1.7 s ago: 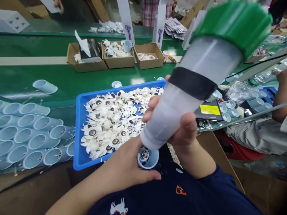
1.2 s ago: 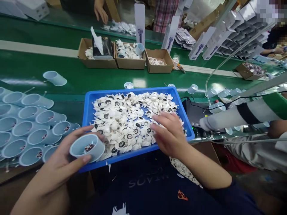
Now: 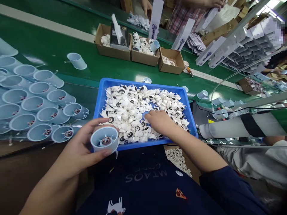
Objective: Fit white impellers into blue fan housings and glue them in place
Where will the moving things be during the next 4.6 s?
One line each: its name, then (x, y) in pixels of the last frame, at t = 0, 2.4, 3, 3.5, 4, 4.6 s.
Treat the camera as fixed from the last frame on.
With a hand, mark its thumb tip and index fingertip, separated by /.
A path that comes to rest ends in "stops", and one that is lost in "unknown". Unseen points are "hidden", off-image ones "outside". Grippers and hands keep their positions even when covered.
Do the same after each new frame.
translucent glue dispenser with green cap: (251, 125) (248, 116) (262, 103) (241, 95) (264, 125) (264, 125)
light blue fan housing: (105, 140) (126, 76) stops
light blue fan housing: hidden hidden (170, 154) (168, 148) (105, 129) (97, 139)
right hand: (150, 121)/(145, 120) (227, 120)/(236, 114) (257, 140)/(209, 115) (254, 125)/(204, 102) (152, 118)/(145, 115) (152, 108)/(148, 107)

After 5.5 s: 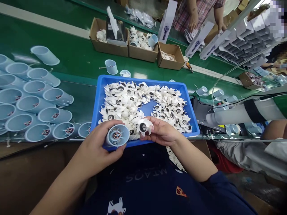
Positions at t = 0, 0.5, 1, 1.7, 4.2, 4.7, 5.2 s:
translucent glue dispenser with green cap: (252, 112) (252, 112) (252, 112) (252, 112) (238, 115) (248, 79) (231, 79)
light blue fan housing: (117, 136) (134, 138) (150, 139) (155, 143) (138, 70) stops
light blue fan housing: (111, 66) (111, 66) (111, 66) (111, 66) hidden (183, 145) (181, 150)
white impeller: (144, 127) (140, 131) (153, 135) hidden hidden hidden hidden
left hand: (122, 141)/(122, 124) (137, 139)/(139, 125) (153, 141)/(157, 127) (153, 142)/(161, 134) unknown
right hand: (150, 129)/(142, 122) (138, 137)/(139, 133) (155, 137)/(150, 135) (162, 152)/(144, 123) (231, 120)/(243, 113) outside/(211, 88) (270, 112)/(212, 90)

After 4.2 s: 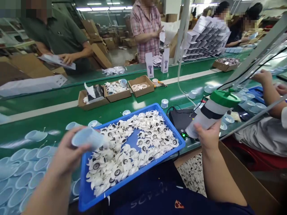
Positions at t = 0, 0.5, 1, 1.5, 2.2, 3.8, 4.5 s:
translucent glue dispenser with green cap: (210, 112) (156, 109) (156, 106) (229, 111) stops
light blue fan housing: hidden (145, 176) (147, 182) (100, 180) (88, 184) (82, 180) (103, 172)
right hand: (197, 124)/(210, 110) (148, 147)/(138, 123) (142, 145)/(140, 124) unknown

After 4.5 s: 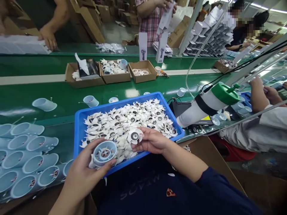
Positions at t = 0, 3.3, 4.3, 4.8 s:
translucent glue dispenser with green cap: (205, 104) (192, 109) (200, 101) (238, 100)
light blue fan housing: (104, 153) (94, 104) stops
light blue fan housing: (91, 101) (153, 160) (139, 153) (74, 167)
left hand: (114, 157)/(106, 141) (157, 156)/(152, 155) (144, 162)/(139, 137) (90, 166)/(72, 148)
right hand: (138, 137)/(133, 134) (190, 133)/(155, 119) (200, 119)/(177, 98) (135, 131)/(133, 131)

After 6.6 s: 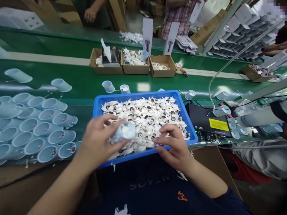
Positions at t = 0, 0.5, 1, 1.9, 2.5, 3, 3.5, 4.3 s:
translucent glue dispenser with green cap: (276, 112) (276, 112) (248, 119) (264, 117) (266, 136) stops
light blue fan housing: (123, 132) (113, 110) (105, 92) stops
light blue fan housing: (108, 87) (108, 87) (87, 81) (177, 167) (109, 156) (75, 176) (88, 177) (113, 178)
left hand: (128, 136)/(126, 119) (112, 83)/(105, 80) (89, 88)/(81, 79) (178, 168)/(174, 157) (121, 157)/(116, 137) (100, 170)/(94, 149) unknown
right hand: (155, 146)/(150, 143) (220, 149)/(244, 153) (231, 135)/(219, 118) (242, 148)/(192, 112) (217, 138)/(191, 117) (152, 129)/(147, 131) (141, 133)/(137, 130) (134, 164)/(133, 154)

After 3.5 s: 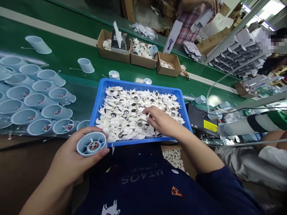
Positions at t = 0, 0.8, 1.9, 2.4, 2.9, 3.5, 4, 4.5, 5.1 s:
translucent glue dispenser with green cap: (256, 124) (256, 124) (256, 124) (242, 124) (252, 127) (257, 106) (235, 100) (242, 119) (242, 119)
light blue fan housing: (104, 143) (129, 144) (147, 81) stops
light blue fan housing: (86, 66) (86, 66) hidden (100, 71) (67, 83) (159, 153) (163, 159) (111, 134) (112, 139)
right hand: (145, 121)/(141, 118) (140, 144)/(138, 136) (246, 153)/(264, 149) (219, 126)/(223, 119) (231, 137)/(228, 115) (256, 144)/(198, 107) (245, 126)/(196, 111) (164, 125)/(160, 123) (153, 122)/(153, 122)

